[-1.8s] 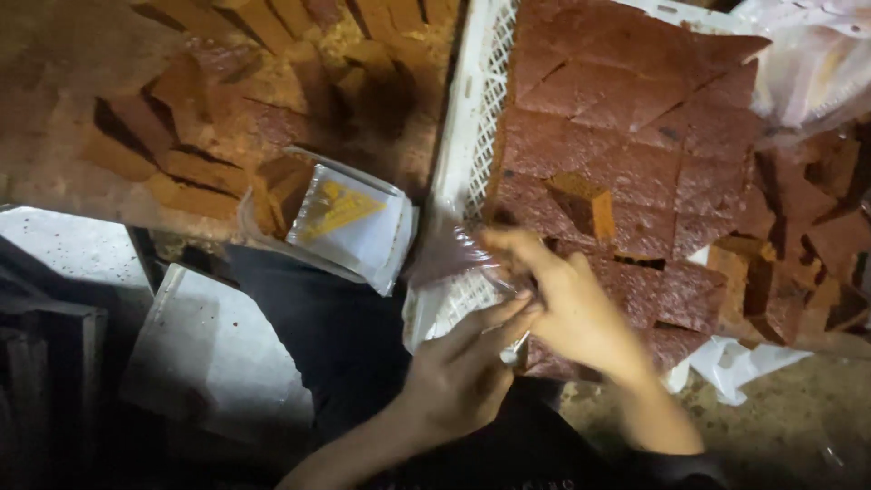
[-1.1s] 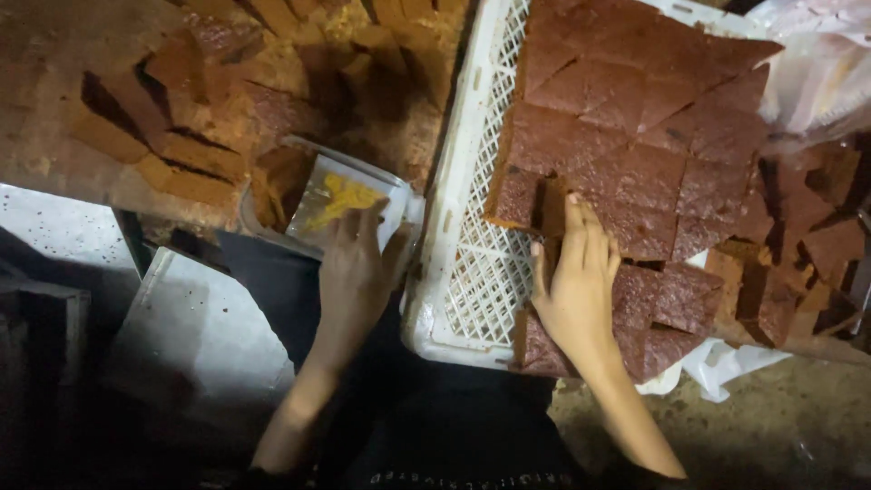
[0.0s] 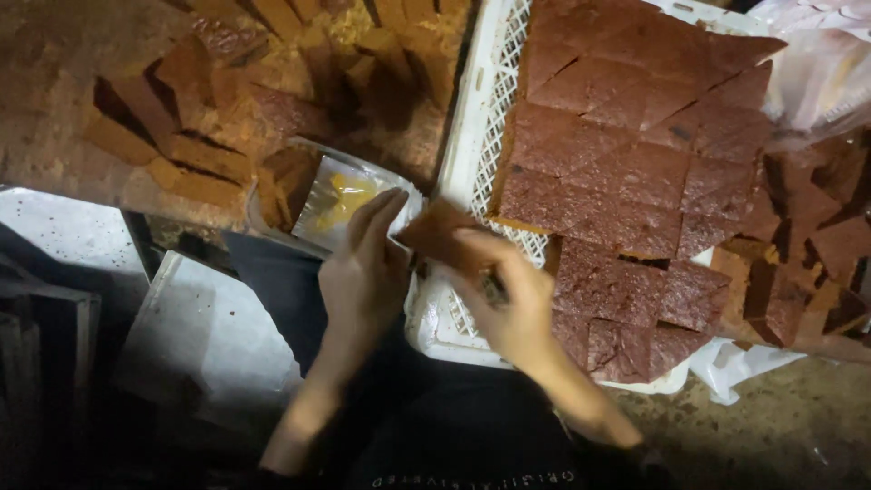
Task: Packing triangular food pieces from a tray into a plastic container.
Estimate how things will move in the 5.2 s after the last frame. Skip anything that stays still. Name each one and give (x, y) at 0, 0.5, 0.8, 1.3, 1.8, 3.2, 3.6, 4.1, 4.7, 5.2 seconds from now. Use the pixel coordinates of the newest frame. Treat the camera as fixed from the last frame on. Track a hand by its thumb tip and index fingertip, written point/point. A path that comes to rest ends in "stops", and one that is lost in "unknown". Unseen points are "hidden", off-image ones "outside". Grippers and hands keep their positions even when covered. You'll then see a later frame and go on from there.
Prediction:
triangular brown cake slice: (442, 234) (513, 242) hidden hidden hidden hidden hidden hidden hidden hidden
triangular brown cake slice: hidden hidden hidden (667, 174) (635, 201) (635, 201) (658, 199) (648, 215) (559, 204) (444, 203)
triangular brown cake slice: hidden hidden hidden hidden (633, 253) (754, 256) (748, 252) stops
clear plastic wrapper: (370, 207) (502, 259) hidden hidden hidden hidden hidden hidden hidden hidden
clear plastic wrapper: hidden hidden hidden hidden (361, 203) (361, 203) (355, 200) (349, 203) (350, 207) (448, 255)
left hand: (387, 238)/(405, 198) (483, 329)/(503, 298) (368, 233)/(365, 220) (359, 225)/(365, 219) (359, 227)/(362, 223) (370, 231)/(363, 212) (407, 217)/(359, 250) (401, 222)/(363, 243) (368, 235)/(379, 228) (462, 313)/(475, 302)
right hand: (455, 269)/(468, 233) (536, 259)/(524, 203) (493, 227)/(512, 191) (638, 212)/(659, 238) (601, 259)/(617, 243) (742, 253)/(765, 255) (619, 209)/(652, 209) (617, 247)/(671, 239) (553, 240)/(565, 211) (475, 245)/(474, 225)

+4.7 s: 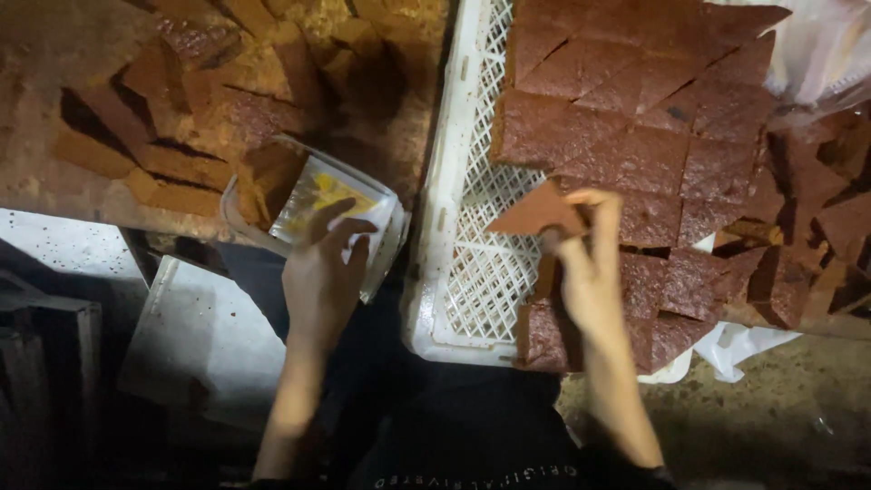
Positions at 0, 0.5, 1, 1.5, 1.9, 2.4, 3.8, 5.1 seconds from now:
triangular brown cake slice: (540, 214) (411, 224) hidden hidden hidden hidden hidden hidden
triangular brown cake slice: (517, 129) (517, 129) (510, 120) (556, 119) (413, 249) hidden hidden hidden
clear plastic wrapper: (333, 211) (435, 259) hidden hidden hidden hidden hidden hidden
clear plastic wrapper: hidden hidden (338, 209) (331, 209) (351, 188) hidden hidden hidden
left hand: (355, 237)/(366, 230) (454, 316)/(467, 304) (400, 234)/(380, 250) (351, 233)/(353, 218) (394, 225)/(403, 188) (398, 246)/(389, 225) (403, 236)/(391, 217) (356, 230)/(362, 227)
right hand: (546, 234)/(557, 203) (463, 246)/(461, 225) (460, 165)/(474, 105) (579, 145)/(610, 142) (430, 285)/(425, 266) (583, 126)/(740, 50) (514, 50)/outside (392, 229)/(399, 172)

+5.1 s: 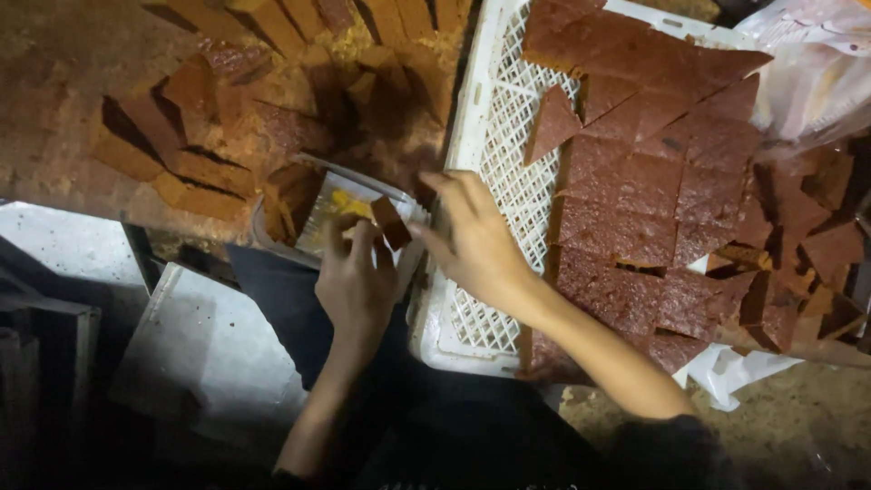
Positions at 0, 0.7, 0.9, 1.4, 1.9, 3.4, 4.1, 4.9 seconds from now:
triangular brown cake slice: (391, 222) (418, 232) (401, 247) hidden hidden hidden hidden hidden
triangular brown cake slice: (553, 125) (553, 125) (553, 125) (553, 125) (464, 194) hidden hidden hidden
triangular brown cake slice: hidden hidden hidden hidden (551, 25) (600, 1) (533, 192) (515, 240)
left hand: (373, 239)/(381, 235) (384, 241)/(390, 207) (407, 235)/(400, 207) (415, 251)/(403, 239) (382, 244)/(383, 241) (427, 248)/(409, 250) (401, 262)/(402, 252) (381, 266)/(395, 252)
right hand: (411, 237)/(420, 185) (427, 258)/(436, 228) (418, 276)/(409, 246) (558, 70)/(649, 3) (473, 224)/(493, 196) (586, 42)/(600, 22) (548, 217)/(578, 203) (530, 266)/(554, 252)

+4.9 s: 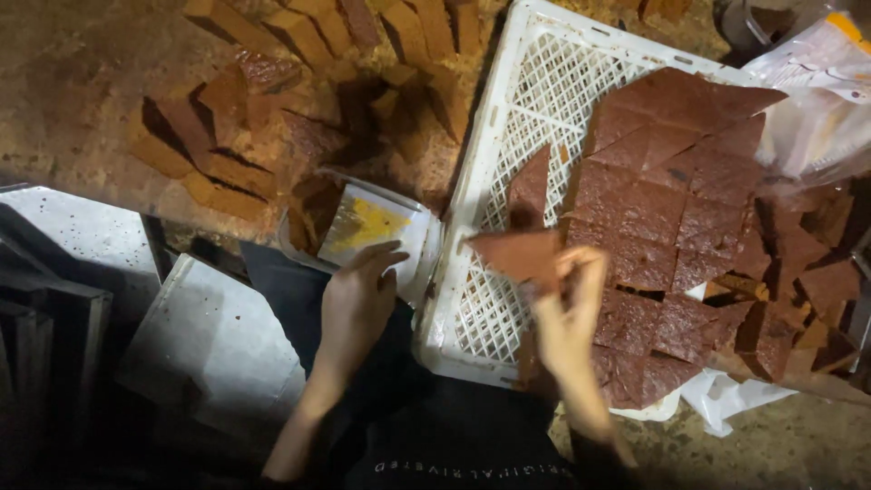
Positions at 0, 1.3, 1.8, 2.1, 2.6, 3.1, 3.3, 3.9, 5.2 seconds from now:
triangular brown cake slice: (524, 215) (521, 241) (427, 251) (454, 241) (507, 254) (444, 260) (471, 268) hidden hidden
triangular brown cake slice: (531, 178) (531, 178) (531, 178) (531, 178) (531, 178) (531, 178) (531, 178) (547, 200) (526, 245)
clear plastic wrapper: hidden (373, 228) (382, 224) (373, 212) (368, 219) (385, 220) (461, 281) hidden hidden
left hand: (392, 271)/(405, 259) (431, 254)/(401, 278) (405, 263)/(417, 227) (403, 263)/(416, 212) (392, 226)/(398, 214) (422, 274)/(432, 227) (487, 351)/(516, 316) (430, 236)/(403, 259) (403, 251)/(391, 243)
right hand: (533, 280)/(557, 268) (511, 262)/(521, 221) (457, 282)/(459, 273) (469, 286)/(463, 279) (544, 303)/(563, 301) (467, 305)/(468, 292) (517, 286)/(489, 257) (503, 220)/(528, 203) (545, 270)/(568, 244)

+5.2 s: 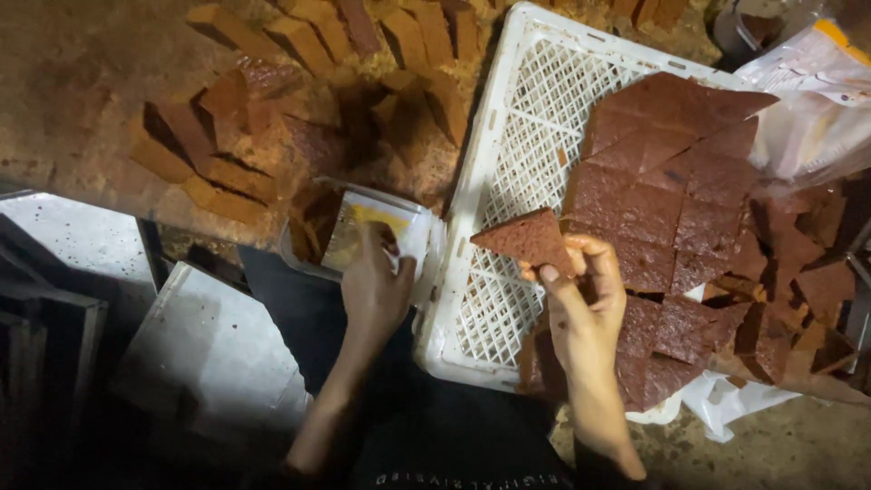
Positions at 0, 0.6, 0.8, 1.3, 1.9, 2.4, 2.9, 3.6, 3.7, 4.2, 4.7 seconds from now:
triangular brown cake slice: (527, 241) (452, 278) hidden hidden hidden hidden hidden hidden hidden hidden hidden
triangular brown cake slice: hidden hidden (541, 352) (556, 359) (524, 257) (523, 261) (458, 277) hidden hidden hidden hidden
triangular brown cake slice: hidden hidden hidden hidden hidden hidden (530, 275) (530, 275) (497, 297) (454, 274) (492, 279)
clear plastic wrapper: (374, 231) (445, 294) hidden hidden hidden hidden hidden hidden hidden hidden hidden
clear plastic wrapper: hidden hidden hidden (378, 227) (375, 227) (376, 229) (403, 203) hidden hidden hidden hidden
clear plastic wrapper: hidden hidden hidden hidden hidden hidden hidden (376, 231) (374, 231) (374, 233) (479, 292)
left hand: (403, 251)/(391, 242) (488, 367)/(503, 354) (412, 271)/(406, 264) (422, 265)/(411, 258) (399, 251)/(395, 248) (399, 250)/(388, 246) (437, 263)/(449, 232) (427, 252)/(412, 239) (428, 252)/(407, 267) (398, 262)/(404, 252) (474, 345)/(493, 313)
right hand: (546, 266)/(568, 241) (497, 259)/(480, 244) (595, 187)/(733, 152) (526, 396)/(551, 370) (516, 268)/(546, 273) (515, 272)/(552, 266) (452, 313)/(466, 288) (575, 220)/(628, 199) (500, 256)/(547, 242) (478, 302)/(485, 280) (523, 282)/(483, 241)

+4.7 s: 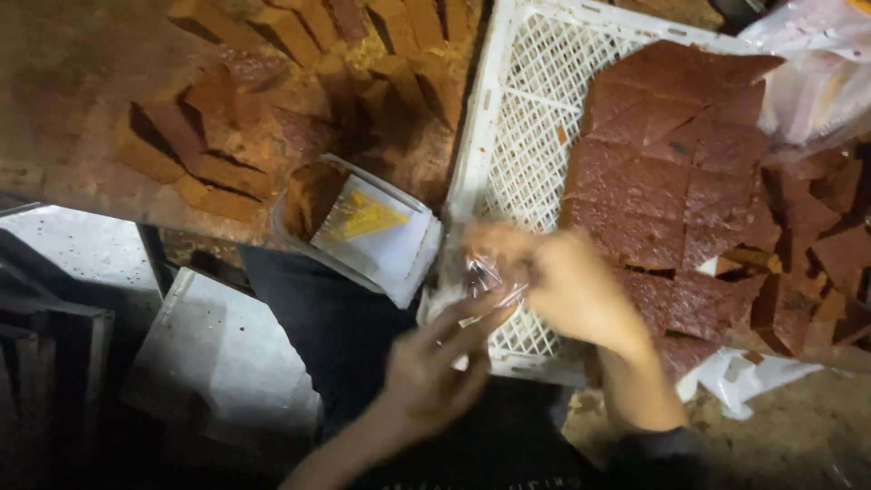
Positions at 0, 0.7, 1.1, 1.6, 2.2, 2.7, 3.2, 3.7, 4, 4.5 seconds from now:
triangular brown cake slice: (593, 284) (596, 283) (637, 252) (510, 265) (505, 276) (505, 276) (504, 262) (554, 292) (696, 270) (476, 297)
triangular brown cake slice: hidden hidden (601, 308) (601, 308) (565, 262) (535, 263) (541, 257) (549, 249) (549, 249) (501, 277)
clear plastic wrapper: hidden (368, 223) (372, 224) (387, 221) (373, 223) stops
left hand: (477, 334)/(495, 299) (403, 250)/(392, 248) (393, 253)/(415, 228) (394, 243)/(416, 217) (397, 241)/(411, 223) stops
right hand: (524, 267)/(481, 226) (560, 308)/(596, 290) (643, 279)/(696, 254) (507, 324)/(518, 315) (547, 315)/(546, 302) (529, 288)/(553, 262) (501, 297)/(506, 265) (548, 310)/(578, 277) (707, 279)/(691, 250) (451, 321)/(507, 276)

